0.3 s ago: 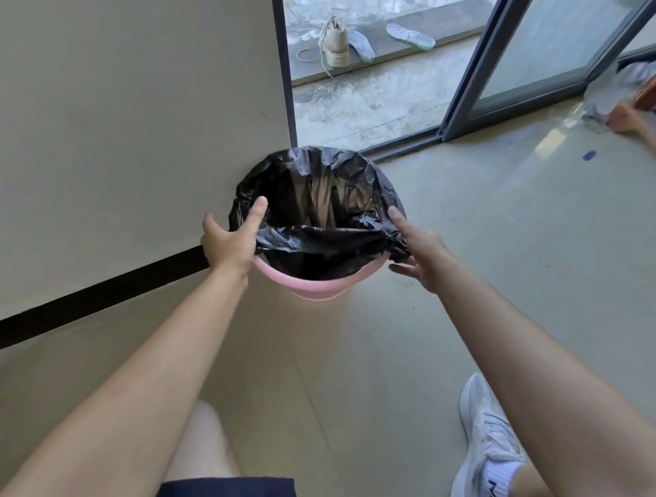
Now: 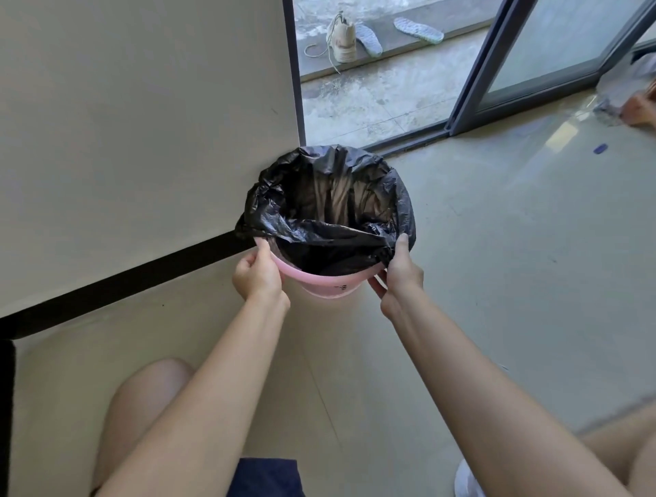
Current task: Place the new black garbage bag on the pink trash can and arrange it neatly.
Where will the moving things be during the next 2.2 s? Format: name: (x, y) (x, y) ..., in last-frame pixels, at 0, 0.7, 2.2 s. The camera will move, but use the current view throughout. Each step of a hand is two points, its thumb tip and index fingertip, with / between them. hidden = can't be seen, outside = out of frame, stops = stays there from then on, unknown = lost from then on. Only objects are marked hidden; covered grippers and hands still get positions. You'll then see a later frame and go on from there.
black garbage bag: (329, 207) (332, 214) (335, 231)
left hand: (265, 239)/(269, 253) (262, 272)/(274, 264) (277, 261)/(245, 226)
right hand: (400, 234)/(384, 249) (408, 241)/(385, 253) (387, 263)/(389, 212)

